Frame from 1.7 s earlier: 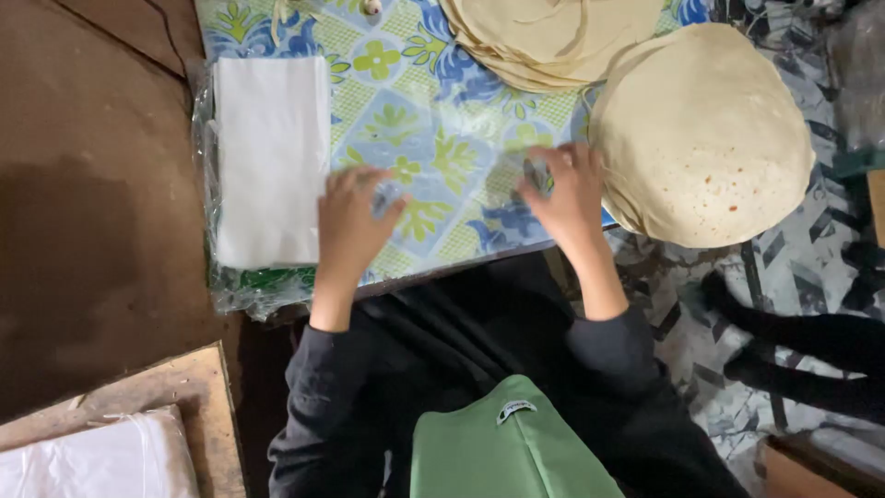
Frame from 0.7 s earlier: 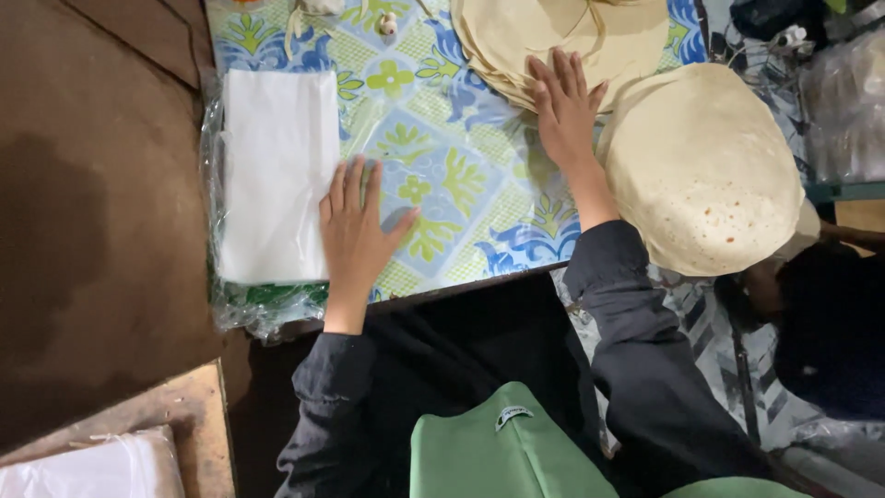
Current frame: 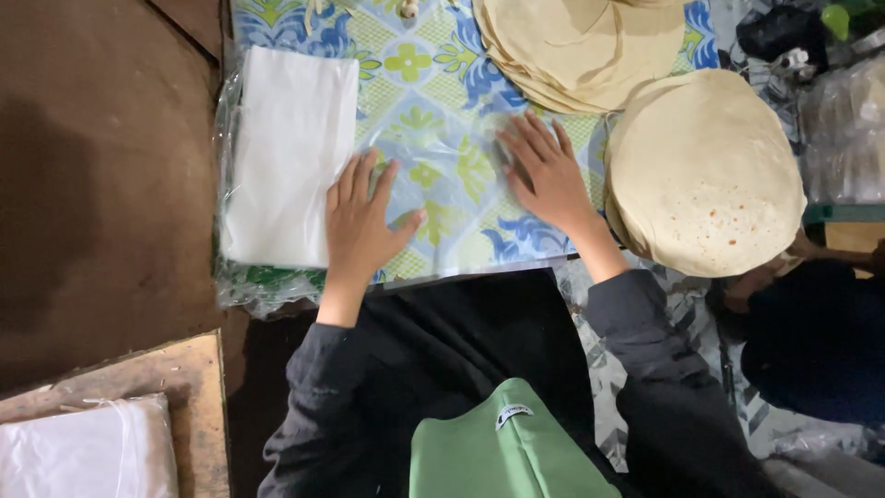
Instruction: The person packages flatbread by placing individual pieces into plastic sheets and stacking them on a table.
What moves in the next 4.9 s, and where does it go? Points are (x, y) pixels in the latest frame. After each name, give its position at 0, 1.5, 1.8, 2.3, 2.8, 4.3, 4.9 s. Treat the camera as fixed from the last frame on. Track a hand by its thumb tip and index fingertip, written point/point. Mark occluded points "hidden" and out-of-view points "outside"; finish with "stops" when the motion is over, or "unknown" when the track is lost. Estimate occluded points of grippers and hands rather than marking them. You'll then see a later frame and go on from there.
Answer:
clear plastic sheet: (449, 180) (477, 171) stops
bunch of round flatbreads: (567, 48) (568, 38) (570, 22) (578, 16) (580, 19) outside outside
left hand: (421, 214)/(393, 162) (409, 148)/(390, 106) (375, 146)/(393, 122) (380, 132)/(386, 116) (392, 135)/(396, 111) outside (571, 164)/(566, 114)
right hand: (511, 167)/(502, 130) (570, 108)/(582, 59) (599, 109)/(576, 59) (551, 106)/(565, 46) (555, 105)/(569, 60) (690, 18)/outside outside

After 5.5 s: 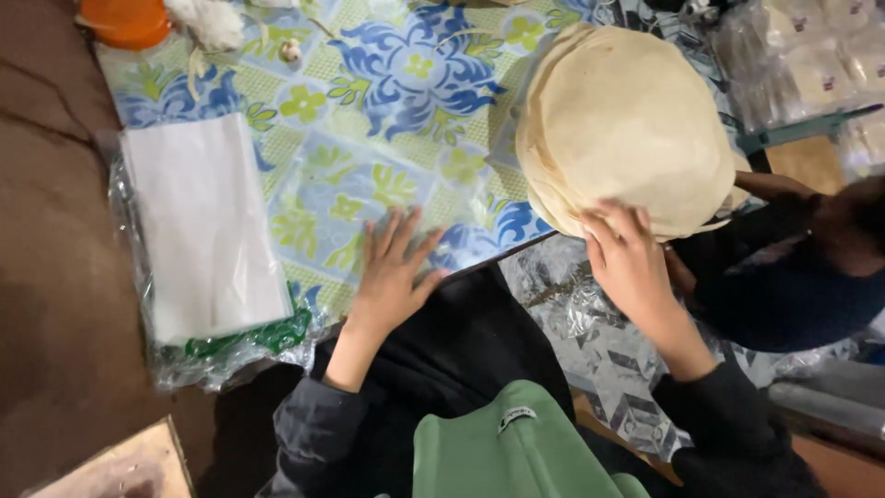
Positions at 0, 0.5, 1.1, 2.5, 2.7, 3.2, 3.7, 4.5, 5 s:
clear plastic sheet: (380, 208) (374, 206) (390, 172) stops
bunch of round flatbreads: (629, 129) (623, 99) stops
round flatbread: (636, 125) (623, 102) (623, 102) (623, 102) (623, 102) (623, 102) (617, 84) (664, 93) (653, 101)
left hand: (442, 270)/(441, 226) (366, 232)/(319, 196) (354, 218)/(291, 187) (338, 180)/(316, 159) (335, 174)/(312, 152) (334, 172)/(311, 149) (332, 170)/(310, 148) (592, 141)/(606, 108) (608, 71)/(606, 34)
right hand: (584, 241)/(581, 213) (435, 215)/(431, 180) (447, 159)/(443, 134) (551, 104)/(559, 100) (546, 103)/(558, 97) (537, 77)/(550, 74) (545, 66)/(551, 69) (626, 66)/(638, 72) (642, 74)/(644, 71)

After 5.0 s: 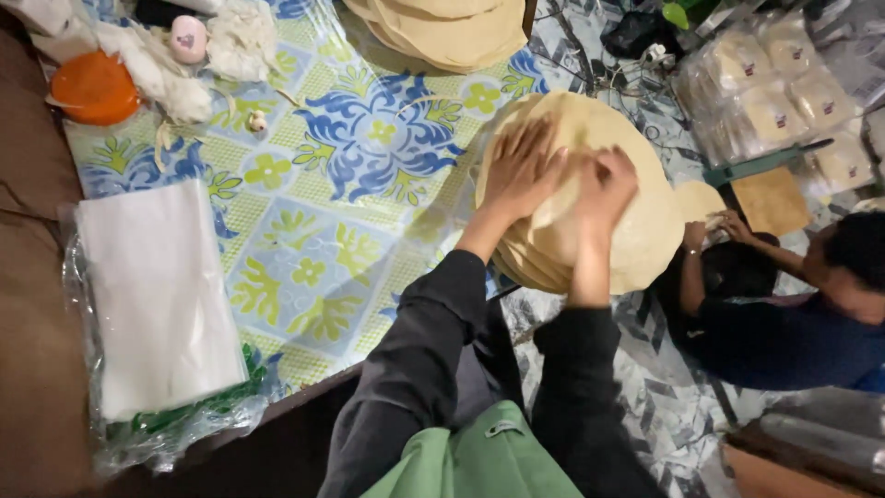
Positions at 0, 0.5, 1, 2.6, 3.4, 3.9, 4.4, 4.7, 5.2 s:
round flatbread: (602, 190) (613, 185) (613, 187) hidden (332, 249) (331, 251) (337, 262) (337, 264) (325, 292)
left hand: (556, 158)/(551, 122) (565, 176)/(568, 142) (578, 183)/(566, 136) (559, 223)/(540, 163) (292, 275)/(277, 279) (282, 267)/(264, 283) (278, 255)/(265, 276) (278, 250)/(262, 273) (222, 309)/(185, 295)
right hand: (589, 159)/(591, 156) (659, 197)/(660, 185) (660, 203)/(671, 206) unknown

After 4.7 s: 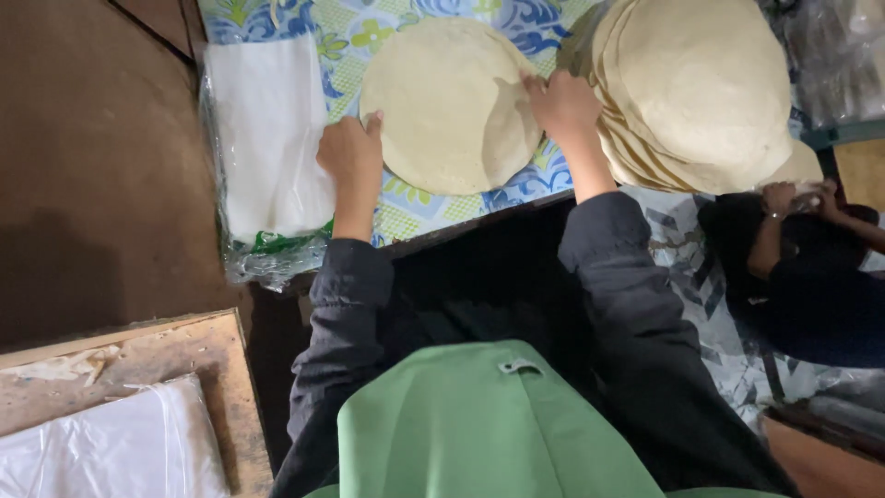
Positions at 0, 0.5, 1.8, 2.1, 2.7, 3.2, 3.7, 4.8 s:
clear plastic sheet: (270, 136) (270, 136) (342, 148) (322, 143) (451, 99) (454, 109) (460, 89) (458, 124)
left hand: (379, 115)/(360, 137) (330, 150)/(301, 130) (327, 144)/(294, 143) (342, 156)/(330, 131) (382, 147)/(366, 117) (406, 151)/(384, 130) (412, 125)/(378, 95) (399, 197)/(362, 156)
right hand: (525, 76)/(550, 94) (497, 96)/(544, 51) (401, 122)/(397, 125) (388, 140)/(362, 104) (527, 102)/(543, 68) (530, 91)/(541, 65) (546, 64)/(509, 57) (551, 160)/(566, 104)

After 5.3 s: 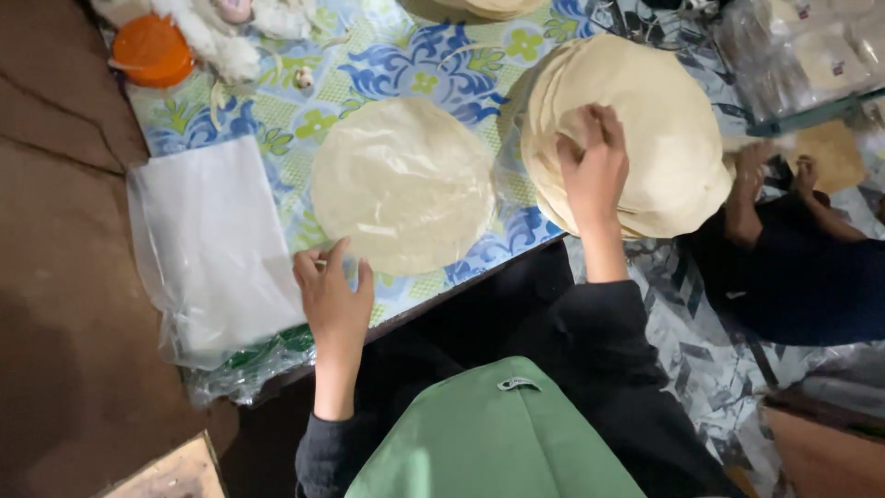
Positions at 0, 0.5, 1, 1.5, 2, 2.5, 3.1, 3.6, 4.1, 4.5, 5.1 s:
round flatbread: (640, 131) (792, 176) (459, 300) (412, 192) (400, 189) stops
clear plastic sheet: (214, 249) (214, 249) (214, 249) (214, 249) (210, 242) (340, 203) (406, 190) (411, 184) (406, 191) stops
left hand: (363, 265)/(347, 242) (347, 270)/(335, 251) (407, 310)/(403, 269) (341, 223)/(341, 229) (311, 221)/(292, 214) (388, 250)/(385, 226) (370, 217)/(372, 231) (335, 197)/(326, 212) (353, 253)/(322, 242) (354, 269)/(344, 268) (375, 272)/(361, 270)
right hand: (568, 138)/(583, 109) (855, 193)/(853, 181) (521, 241)/(517, 241) (476, 170)/(480, 175) (479, 157)/(491, 138) (404, 192)/(383, 184) (465, 160)/(442, 143) (481, 157)/(489, 139) (497, 212)/(494, 166) (496, 216)/(491, 176) (591, 139)/(588, 129)

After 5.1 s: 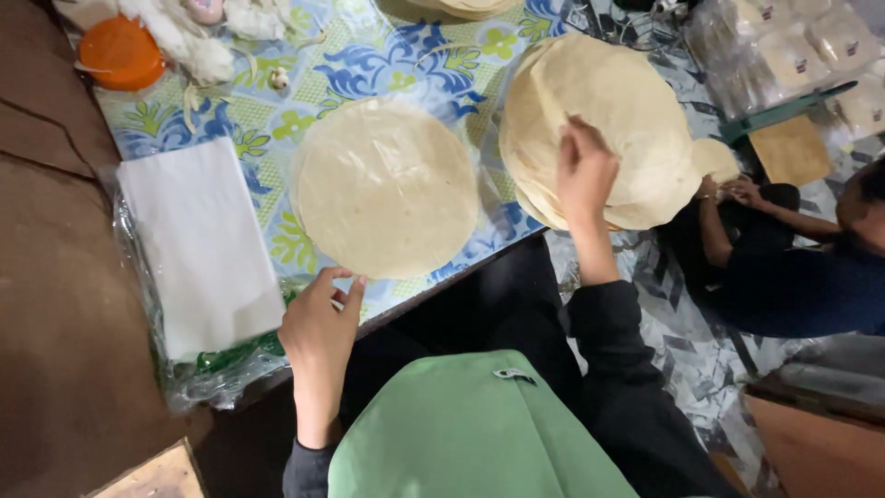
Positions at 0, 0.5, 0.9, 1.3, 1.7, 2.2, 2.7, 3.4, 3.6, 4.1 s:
round flatbread: (615, 127) (748, 143) (419, 343) (373, 197) (372, 197) (375, 193) stops
clear plastic sheet: (201, 249) (201, 249) (201, 249) (201, 249) (201, 249) (201, 249) (201, 249) (197, 241) (197, 241) (217, 230)
left hand: (361, 281)/(346, 280) (361, 285)/(338, 266) (377, 310)/(371, 278) (319, 220)/(304, 219) (314, 218)/(303, 220) (317, 220)/(308, 231) (229, 285)/(173, 288) (241, 299)/(162, 290) (256, 281)/(181, 270) (257, 250)/(235, 233)
right hand: (569, 138)/(566, 128) (771, 170)/(769, 160) (528, 293)/(499, 270) (453, 159)/(460, 164) (454, 152)/(462, 152) (449, 170)/(465, 150) (444, 186)/(441, 139) (350, 237)/(334, 216) (289, 263)/(277, 231) (271, 221)/(276, 211)

